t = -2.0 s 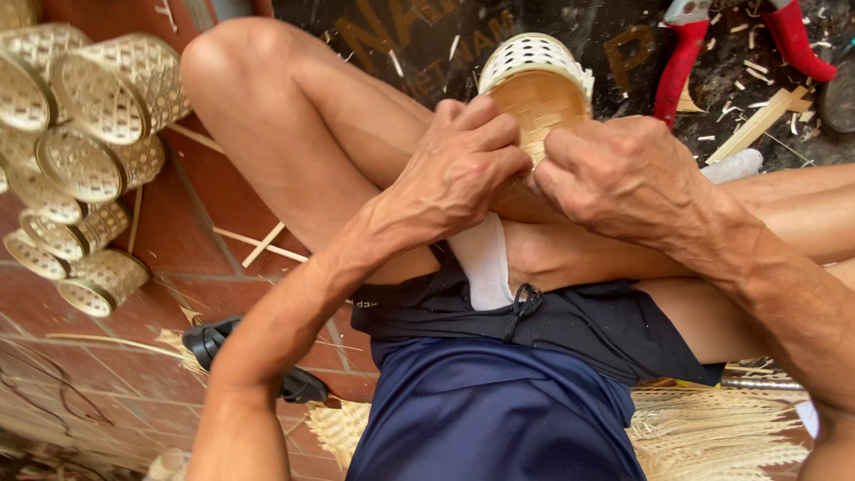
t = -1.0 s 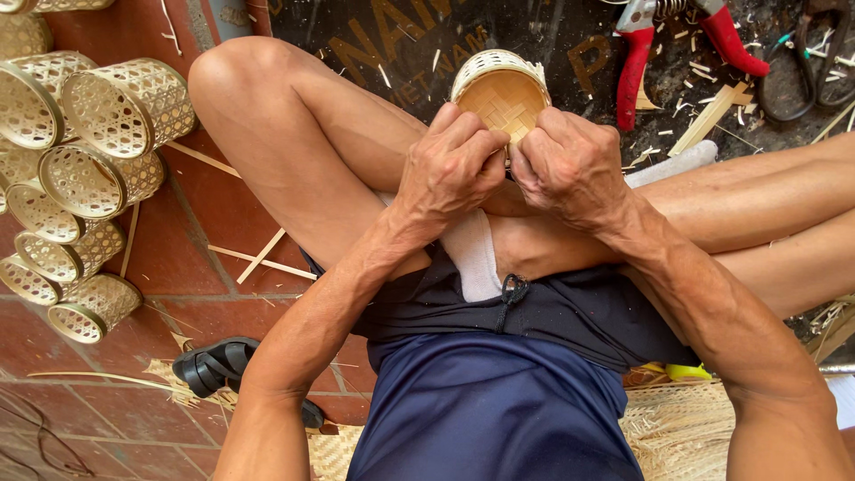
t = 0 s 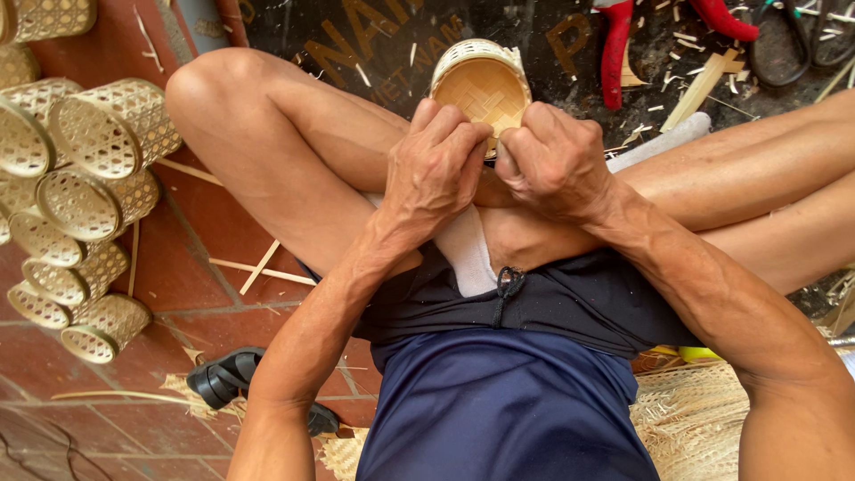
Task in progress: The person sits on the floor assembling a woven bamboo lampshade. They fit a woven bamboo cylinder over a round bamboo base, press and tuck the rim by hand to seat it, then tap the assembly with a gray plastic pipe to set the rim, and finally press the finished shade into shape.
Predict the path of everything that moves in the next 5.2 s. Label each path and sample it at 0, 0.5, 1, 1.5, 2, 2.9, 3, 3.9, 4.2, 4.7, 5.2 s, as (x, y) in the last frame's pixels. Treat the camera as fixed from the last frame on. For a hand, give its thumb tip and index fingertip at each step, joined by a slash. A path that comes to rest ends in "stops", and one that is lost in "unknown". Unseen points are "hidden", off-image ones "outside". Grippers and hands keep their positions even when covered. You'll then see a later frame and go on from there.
woven bamboo lampshade with round base: (480, 91) (482, 93) (477, 94) (472, 48) (468, 20) (471, 16) (470, 19) (465, 95) (461, 94) (462, 96) (476, 102)
left hand: (479, 140)/(484, 131) (483, 143)/(487, 135) (480, 145)/(484, 138) (480, 120)/(479, 110) (475, 62)/(476, 56) (492, 74)/(484, 60) (482, 72)/(486, 45) (479, 160)/(482, 138) (475, 155)/(482, 138) (477, 159)/(481, 145) (464, 175)/(463, 163)
right hand: (506, 136)/(520, 146) (511, 141)/(524, 155) (503, 149)/(523, 156) (509, 112)/(503, 101) (487, 56)/(483, 46) (504, 63)/(490, 50) (505, 67)/(494, 55) (509, 139)/(508, 130) (500, 135)/(500, 120) (500, 140)/(498, 129) (496, 170)/(502, 162)

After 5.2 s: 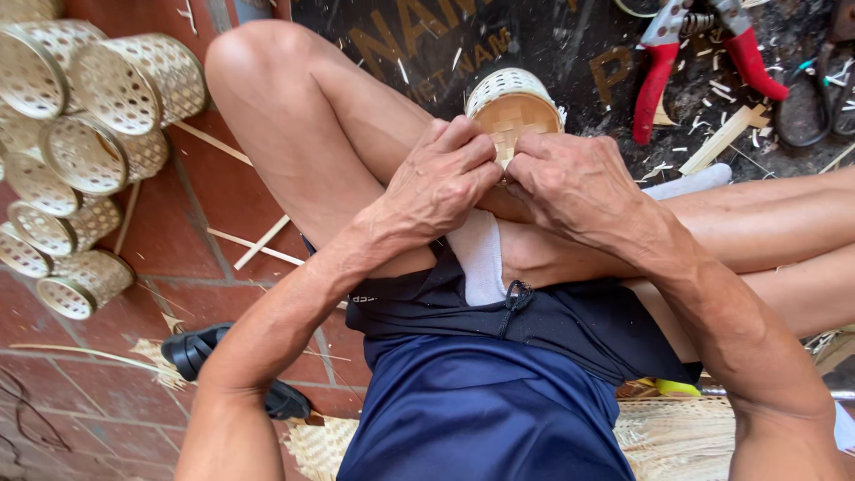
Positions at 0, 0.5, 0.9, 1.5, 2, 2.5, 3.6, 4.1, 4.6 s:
right hand: (522, 184)/(530, 178) (521, 200)/(530, 192) (521, 184)/(537, 190) (524, 184)/(541, 194) (522, 184)/(538, 193) (516, 185)/(536, 194) (514, 189)/(521, 185) (521, 187)/(528, 188) (521, 187)/(536, 196)

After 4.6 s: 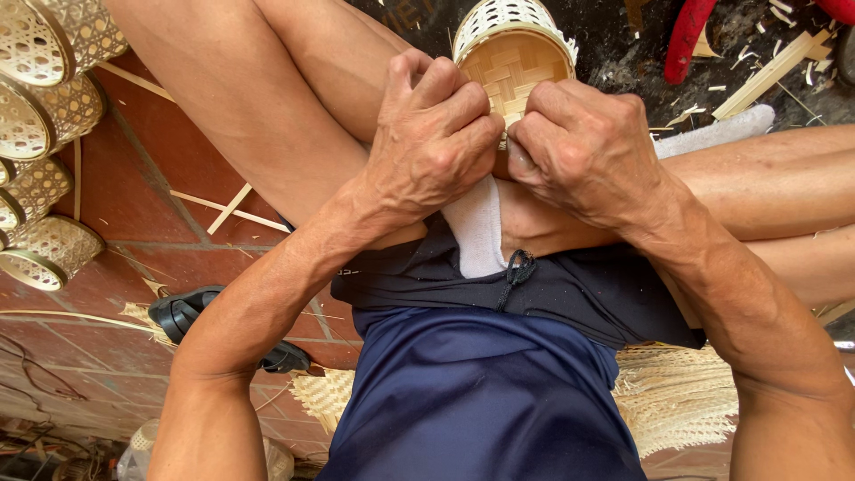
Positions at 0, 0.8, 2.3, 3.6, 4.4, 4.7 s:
left hand: (488, 143)/(486, 126) (490, 142)/(489, 126) (489, 142)/(493, 127) (481, 148)/(499, 123) (461, 172)/(484, 144) (435, 131)/(456, 109)
right hand: (524, 132)/(542, 144) (520, 135)/(539, 144) (534, 143)/(523, 128) (522, 136)/(534, 125) (528, 153)/(529, 139) (629, 68)/(635, 48)

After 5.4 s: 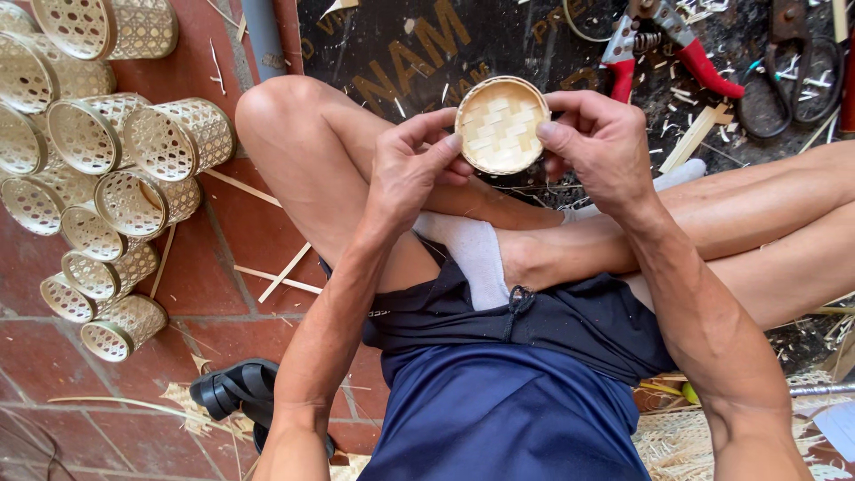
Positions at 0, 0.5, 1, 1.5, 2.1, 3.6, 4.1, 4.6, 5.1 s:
woven bamboo lampshade with round base: (502, 126) (506, 91) (525, 114) (531, 124) (539, 136) (543, 136) (551, 147) (546, 158) (546, 149)
gray plastic pipe: (262, 33) (262, 33) outside (585, 11) (729, 81) (756, 64) (722, 86) (740, 95) (774, 50)
left hand: (456, 138)/(462, 113) (446, 133)/(465, 99) (287, 43)/(238, 12) (534, 126)/(549, 54) (514, 174)/(506, 126) (555, 156)/(532, 156) (547, 167)/(541, 158) (546, 180)/(540, 173) (524, 207)/(520, 187)
right hand: (543, 127)/(540, 107) (554, 121)/(565, 117) (621, 101)/(620, 100) (729, 163)/(704, 37) (817, 254)/(763, 147) (793, 57)/(768, 22) (797, 72)/(774, 40) (810, 85)/(791, 52) (808, 50)/(804, 6)

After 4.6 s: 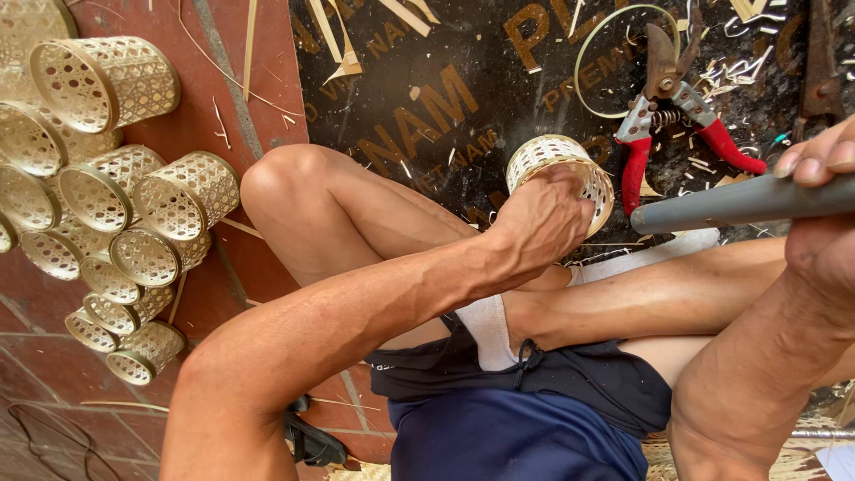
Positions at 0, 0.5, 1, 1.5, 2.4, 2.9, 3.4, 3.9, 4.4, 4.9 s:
woven bamboo lampshade with round base: (560, 184) (561, 189) (480, 250) (447, 284) (441, 270) (479, 270) (453, 211) (501, 163) (544, 211) (558, 216)
gray plastic pipe: (775, 198) (816, 166) (499, 226) (499, 226) (499, 226) (499, 226) (499, 226) (703, 163) (702, 328) (594, 314)
left hand: (559, 217)/(553, 207) (536, 262)/(532, 239) (397, 278)/(449, 222) (424, 300)/(395, 266) (398, 274)/(398, 244) (393, 282)/(416, 243) (448, 291)/(449, 258) (496, 220)/(495, 211) (543, 263)/(512, 185) (550, 280)/(521, 198)
right hand: outside/(836, 131) outside (517, 188)/(499, 140) (441, 287)/(429, 242) (461, 262)/(438, 228) (516, 253)/(487, 232) (543, 174)/(534, 138) (706, 132)/(723, 108) (712, 410)/(711, 381) (639, 468)/(661, 446)

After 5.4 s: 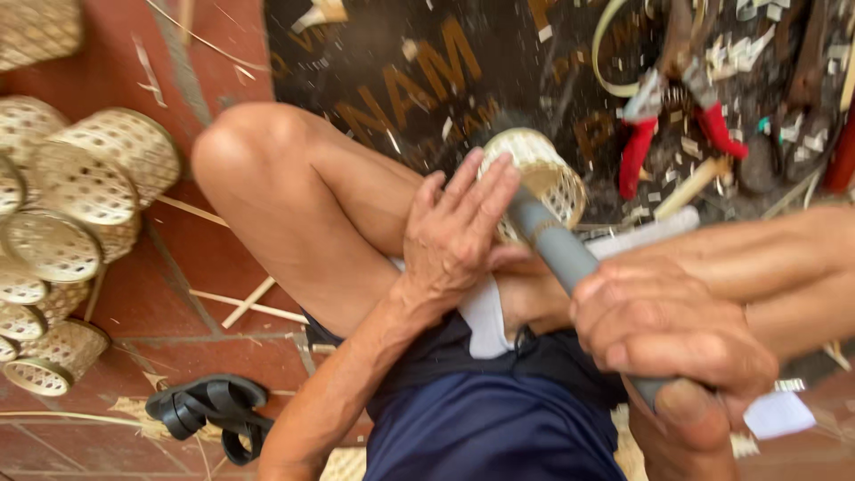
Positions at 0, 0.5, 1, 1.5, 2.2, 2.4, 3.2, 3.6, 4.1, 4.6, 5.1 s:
woven bamboo lampshade with round base: (533, 183) (532, 190) (536, 191) (536, 192) (531, 169) (537, 162) (550, 160) (553, 156) (547, 156) (536, 157) (543, 149)
gray plastic pipe: (588, 283) (592, 317) (574, 309) (615, 349) (695, 343) (680, 338) (602, 288) (606, 284) (669, 364) (705, 368) (615, 351)
left hand: (527, 255)/(515, 173) (530, 247)/(511, 166) (532, 245)/(516, 162) (532, 243)/(519, 161) (525, 234)/(524, 144) (546, 215)/(515, 126) (553, 212)/(549, 118) (545, 209)/(539, 116) (538, 204)/(531, 116) stops
right hand: (670, 397)/(647, 377) (676, 366)/(629, 336) (666, 385)/(608, 355) (721, 383)/(641, 353) (765, 480)/(700, 431) outside/(706, 451) (706, 364)/(669, 309) (714, 333)/(677, 287) (695, 283)/(645, 260) (727, 302)/(654, 259) (605, 299)/(619, 269)

